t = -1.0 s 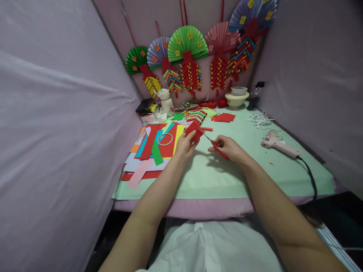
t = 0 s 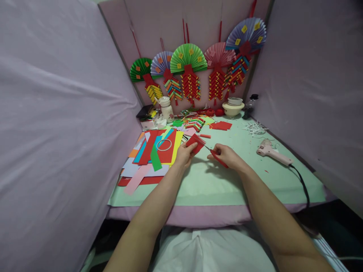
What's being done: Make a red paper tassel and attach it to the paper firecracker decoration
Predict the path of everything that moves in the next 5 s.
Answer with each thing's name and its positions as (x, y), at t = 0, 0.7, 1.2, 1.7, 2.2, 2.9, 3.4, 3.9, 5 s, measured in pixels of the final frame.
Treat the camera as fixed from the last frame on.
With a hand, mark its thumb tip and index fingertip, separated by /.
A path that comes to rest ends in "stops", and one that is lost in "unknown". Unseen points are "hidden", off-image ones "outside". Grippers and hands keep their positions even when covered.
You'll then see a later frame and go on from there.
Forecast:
left hand: (198, 143)/(196, 141) (194, 141)/(195, 140) (195, 141)/(196, 141) (196, 142)/(197, 141) (196, 142)/(196, 141) (186, 138)/(186, 138) (191, 139)/(191, 139) stops

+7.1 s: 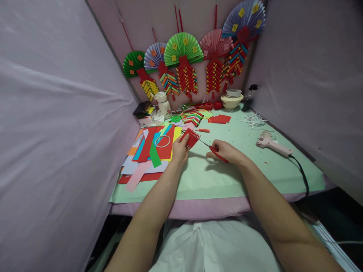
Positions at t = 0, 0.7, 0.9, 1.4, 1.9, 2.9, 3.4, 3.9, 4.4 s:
left hand: (189, 134)/(189, 134) (195, 136)/(195, 137) (195, 136)/(195, 137) (195, 136)/(196, 137) (194, 137)/(194, 136) (189, 134)/(189, 135) stops

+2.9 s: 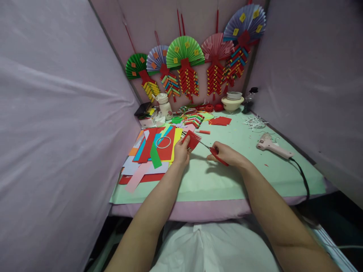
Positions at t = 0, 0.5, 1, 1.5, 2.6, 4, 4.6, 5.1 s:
red-handled scissors: (213, 151) (213, 151) (213, 150) (213, 151) (213, 150) (214, 151) (214, 153) (220, 144)
left hand: (190, 136)/(190, 136) (191, 136)/(191, 136) (191, 136)/(192, 136) (191, 137)/(191, 137) (194, 138)/(194, 138) (197, 139)/(196, 139) (188, 135)/(188, 136) (184, 138)/(187, 138)
right hand: (207, 157)/(215, 153) (207, 157)/(215, 152) (207, 157)/(215, 153) (207, 156)/(217, 153) (207, 156)/(215, 153) (208, 155)/(216, 154) (208, 158)/(216, 156) (214, 146)/(223, 146)

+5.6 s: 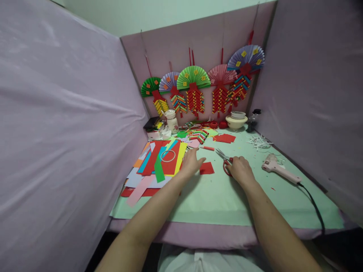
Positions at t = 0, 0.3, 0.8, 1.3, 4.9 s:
left hand: (204, 158)/(200, 149) (171, 126)/(169, 121) unknown
right hand: (229, 164)/(232, 163) (225, 157)/(229, 152) (175, 125)/(177, 119) (169, 125)/(173, 120) (168, 128)/(172, 121)

